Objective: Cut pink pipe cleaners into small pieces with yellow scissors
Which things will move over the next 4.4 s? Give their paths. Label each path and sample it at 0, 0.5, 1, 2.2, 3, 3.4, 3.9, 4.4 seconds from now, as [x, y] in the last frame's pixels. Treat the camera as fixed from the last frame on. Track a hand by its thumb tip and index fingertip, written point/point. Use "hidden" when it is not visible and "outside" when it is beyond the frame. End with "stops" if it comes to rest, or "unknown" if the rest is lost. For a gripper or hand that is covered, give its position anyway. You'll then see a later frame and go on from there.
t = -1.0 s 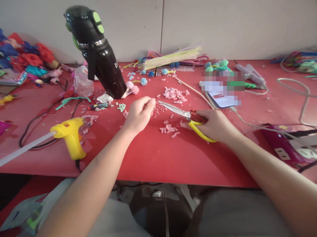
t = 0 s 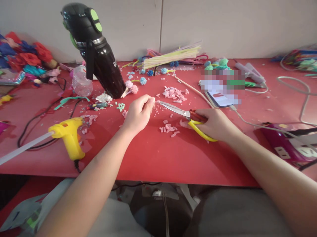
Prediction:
left hand: [159, 95]/[151, 109] [159, 96]/[150, 110] [158, 96]/[150, 110] [159, 96]/[151, 109] [157, 99]/[153, 108] [154, 101]/[152, 107] [154, 102]/[154, 107] [161, 99]/[154, 106]

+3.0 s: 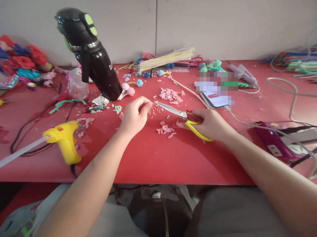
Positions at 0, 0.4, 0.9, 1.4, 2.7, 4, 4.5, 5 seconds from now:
yellow-handled scissors: [188, 118] [188, 119] [187, 118] [188, 118] [188, 116] [195, 107] [192, 114] [188, 119]
small pink pipe cleaner piece: [155, 103] [154, 103] [154, 104] [154, 104] [143, 106] hidden hidden hidden
left hand: [154, 102]/[150, 110] [150, 104]/[149, 109] [151, 104]/[150, 109] [157, 102]/[151, 108] [139, 105]/[143, 109] [168, 102]/[170, 102] [153, 99]/[149, 98] [155, 102]/[156, 94]
right hand: [175, 124]/[200, 122] [175, 125]/[199, 122] [174, 124]/[199, 123] [175, 123]/[200, 122] [175, 122]/[200, 122] [184, 110]/[206, 114] [179, 119]/[203, 119] [175, 125]/[202, 124]

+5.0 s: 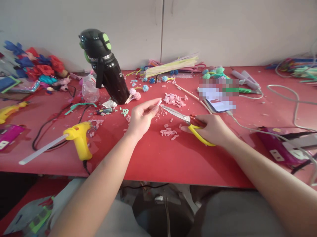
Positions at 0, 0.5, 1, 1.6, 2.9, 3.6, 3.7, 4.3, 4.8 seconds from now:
small pink pipe cleaner piece: [159, 102] [161, 104] [158, 109] [158, 111] [160, 111] [159, 112] [158, 113] [156, 112] [156, 106]
left hand: [160, 106]/[161, 99] [161, 108]/[164, 98] [162, 115]/[163, 101] [156, 113]/[169, 105] [158, 113]/[168, 105] [157, 114]/[167, 107] [157, 114]/[167, 107] [155, 113]/[156, 115] [157, 105]/[152, 115]
right hand: [178, 128]/[205, 127] [178, 128]/[204, 128] [179, 128]/[204, 128] [179, 130]/[203, 128] [186, 127]/[205, 127] [193, 129]/[203, 132] [192, 129]/[203, 133] [192, 131]/[204, 133] [181, 122]/[203, 124]

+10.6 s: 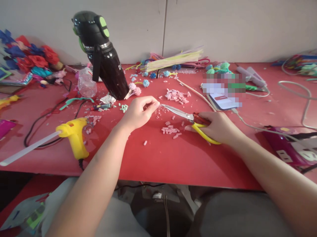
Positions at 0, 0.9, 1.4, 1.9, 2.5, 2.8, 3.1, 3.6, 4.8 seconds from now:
left hand: [161, 103]/[155, 112] [161, 102]/[154, 113] [161, 100]/[151, 112] [162, 100]/[154, 112] [162, 99]/[154, 111] [162, 100]/[154, 112] [158, 99]/[151, 110] [163, 96]/[153, 110] [162, 94]/[153, 110]

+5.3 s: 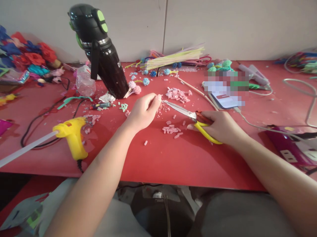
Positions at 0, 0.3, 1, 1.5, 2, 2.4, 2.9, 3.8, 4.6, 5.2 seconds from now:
small pink pipe cleaner piece: [163, 101] [162, 100] [163, 101] [162, 101] [162, 101] [162, 102] [163, 102] [160, 114] hidden hidden
small pink pipe cleaner piece: [146, 142] [146, 142] [146, 142] [146, 142] [146, 142] [146, 142] [146, 142] [146, 142] [152, 116] [158, 103]
left hand: [165, 94]/[155, 109] [164, 93]/[152, 109] [161, 95]/[153, 109] [160, 95]/[152, 109] [160, 95]/[153, 109] [160, 95]/[152, 109] [161, 95]/[153, 110] [161, 117]/[156, 122] [152, 119]/[149, 122] [163, 102]/[158, 105]

